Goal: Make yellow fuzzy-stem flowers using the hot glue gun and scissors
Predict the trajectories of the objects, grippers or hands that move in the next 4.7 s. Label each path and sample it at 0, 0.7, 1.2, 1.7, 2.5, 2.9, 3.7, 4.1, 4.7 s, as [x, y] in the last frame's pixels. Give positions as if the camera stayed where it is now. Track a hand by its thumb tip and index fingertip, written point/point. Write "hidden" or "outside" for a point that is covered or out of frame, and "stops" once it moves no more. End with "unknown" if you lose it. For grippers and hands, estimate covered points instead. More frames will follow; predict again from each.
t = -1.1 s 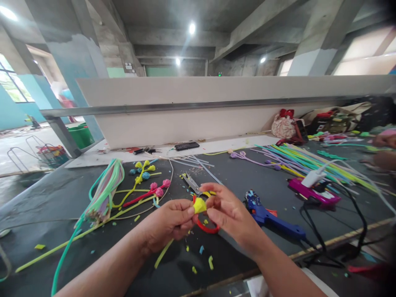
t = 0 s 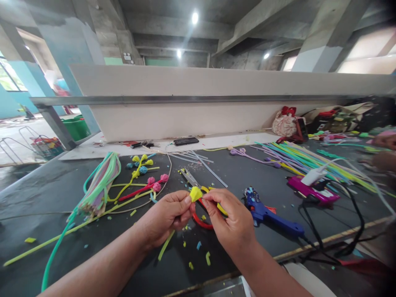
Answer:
left hand: [194, 198]/[191, 212] [194, 197]/[191, 212] [194, 198]/[191, 213] [195, 198]/[189, 213] [201, 193]/[193, 207] [196, 197]/[192, 212] [195, 196]/[189, 212] [196, 197]/[191, 213] [196, 199]/[195, 212]
right hand: [208, 200]/[203, 200] [208, 198]/[203, 198] [204, 200]/[204, 203] [202, 199]/[201, 202] [204, 195]/[204, 196] [204, 201]/[201, 208] [199, 200]/[198, 200] [200, 199]/[200, 203] [208, 197]/[207, 196]

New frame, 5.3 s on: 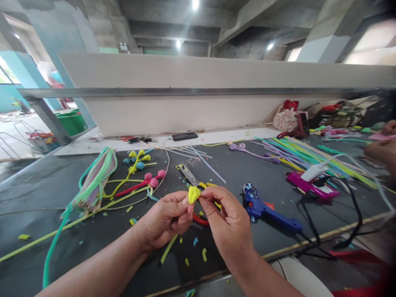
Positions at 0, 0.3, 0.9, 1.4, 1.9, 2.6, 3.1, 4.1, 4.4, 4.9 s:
yellow fuzzy-stem flower: [194, 195] [193, 194] [195, 197] [195, 197] [195, 194] [195, 193] [196, 194] [196, 192] [187, 185] [171, 172]
short yellow fuzzy-stem piece: hidden hidden hidden hidden hidden hidden hidden hidden [192, 201] [180, 203]
left hand: [194, 202]/[188, 212] [193, 200]/[188, 211] [193, 200]/[189, 212] [192, 198]/[190, 212] [193, 197]/[190, 212] [193, 199]/[188, 214] [190, 198]/[185, 214] [196, 195]/[198, 210] [188, 188]/[188, 202] [173, 176]/[175, 184]
right hand: [203, 199]/[202, 199] [203, 202]/[200, 195] [201, 201]/[201, 204] [199, 200]/[200, 205] [204, 193]/[204, 192] [202, 197]/[202, 199] [201, 196]/[201, 201] [199, 193]/[201, 199] [194, 199]/[197, 204] [197, 204]/[185, 200]

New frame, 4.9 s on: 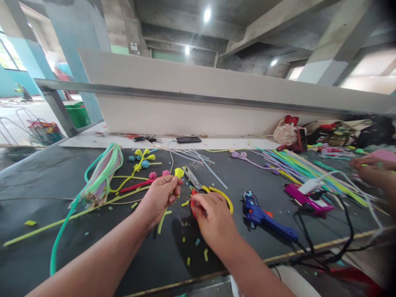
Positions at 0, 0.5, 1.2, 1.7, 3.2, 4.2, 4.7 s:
yellow fuzzy-stem flower: [179, 173] [191, 184] [198, 192] [200, 192] stops
blue hot glue gun: [262, 216] [261, 214] [255, 224] [243, 218] [241, 219] [239, 221] [243, 218]
left hand: [181, 177]/[182, 185] [190, 188]/[193, 197] [198, 195]/[199, 205] [201, 197]/[201, 207] [201, 198]/[200, 208] stops
right hand: [201, 205]/[191, 201] [271, 225]/[261, 202] [245, 227]/[247, 209] [233, 228]/[243, 210] [231, 226]/[241, 214] [232, 229]/[240, 217] [235, 226]/[243, 214]

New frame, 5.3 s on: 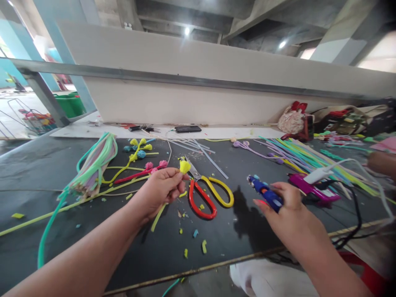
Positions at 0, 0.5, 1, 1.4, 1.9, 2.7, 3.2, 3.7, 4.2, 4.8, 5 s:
yellow fuzzy-stem flower: [184, 167] [182, 165] [182, 166] [193, 177] [195, 183] [198, 187] [200, 193] [204, 202] stops
blue hot glue gun: [268, 195] [261, 203] stops
short yellow fuzzy-stem piece: [183, 195] [183, 195] [194, 195] [205, 195] [198, 199] [198, 204] [207, 202] hidden hidden hidden hidden
left hand: [185, 174]/[188, 182] [183, 171]/[187, 177] [185, 172]/[186, 179] [195, 186]/[193, 195] [202, 195]/[193, 202] [200, 199]/[191, 207] [203, 204]/[193, 213] [198, 211]/[192, 221] [200, 211]/[192, 223] [201, 208]/[194, 223] [204, 209]/[198, 223]
right hand: [257, 198]/[270, 188] [228, 193]/[222, 187] [189, 194]/[185, 196] [208, 195]/[207, 200] [201, 202]/[207, 197] [199, 206]/[201, 212] [215, 202]/[213, 209] [217, 204]/[215, 215] [219, 204]/[214, 215] [216, 207]/[210, 195] [210, 208]/[205, 194]

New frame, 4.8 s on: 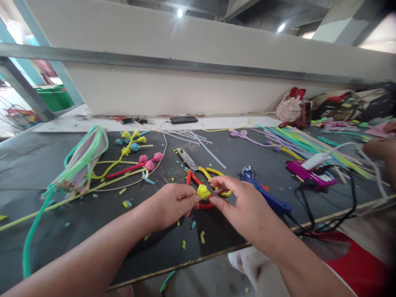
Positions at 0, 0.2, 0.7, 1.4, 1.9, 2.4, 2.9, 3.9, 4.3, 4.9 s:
yellow fuzzy-stem flower: [203, 192] [204, 192] [204, 194] [205, 194] [204, 193] [204, 193] [204, 191] [207, 201] [209, 205] [208, 206]
left hand: [199, 199]/[192, 214] [202, 199]/[196, 214] [205, 200]/[198, 216] [207, 200]/[197, 214] [205, 197]/[197, 214] [203, 196]/[196, 211] [204, 200]/[197, 209] [204, 205]/[206, 219] [207, 210]/[206, 222] [208, 209]/[203, 221]
right hand: [214, 197]/[208, 186] [208, 198]/[202, 184] [207, 196]/[201, 189] [205, 196]/[200, 189] [204, 195]/[198, 190] [203, 199]/[199, 188] [203, 197]/[198, 188] [210, 210]/[201, 193] [209, 216]/[197, 195] [209, 218]/[197, 190]

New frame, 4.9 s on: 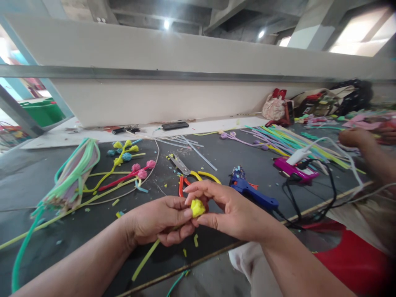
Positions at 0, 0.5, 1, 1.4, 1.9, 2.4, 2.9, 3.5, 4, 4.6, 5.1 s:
yellow fuzzy-stem flower: [197, 209] [197, 209] [197, 215] [198, 213] [199, 216] [187, 200] [183, 199] [185, 202] stops
left hand: [197, 211]/[193, 224] [194, 206]/[198, 223] [195, 214]/[198, 232] [196, 216]/[194, 230] [199, 219]/[195, 233] [186, 204]/[185, 219] [182, 202]/[182, 215] [186, 204]/[184, 219] stops
right hand: [197, 220]/[185, 194] [197, 214]/[188, 206] [197, 218]/[195, 217] [200, 215]/[195, 220] [199, 223]/[194, 199] [206, 194]/[203, 189] [205, 199]/[202, 202] [199, 204]/[195, 209] [202, 205]/[190, 208] [198, 204]/[198, 213] [194, 202]/[199, 207]

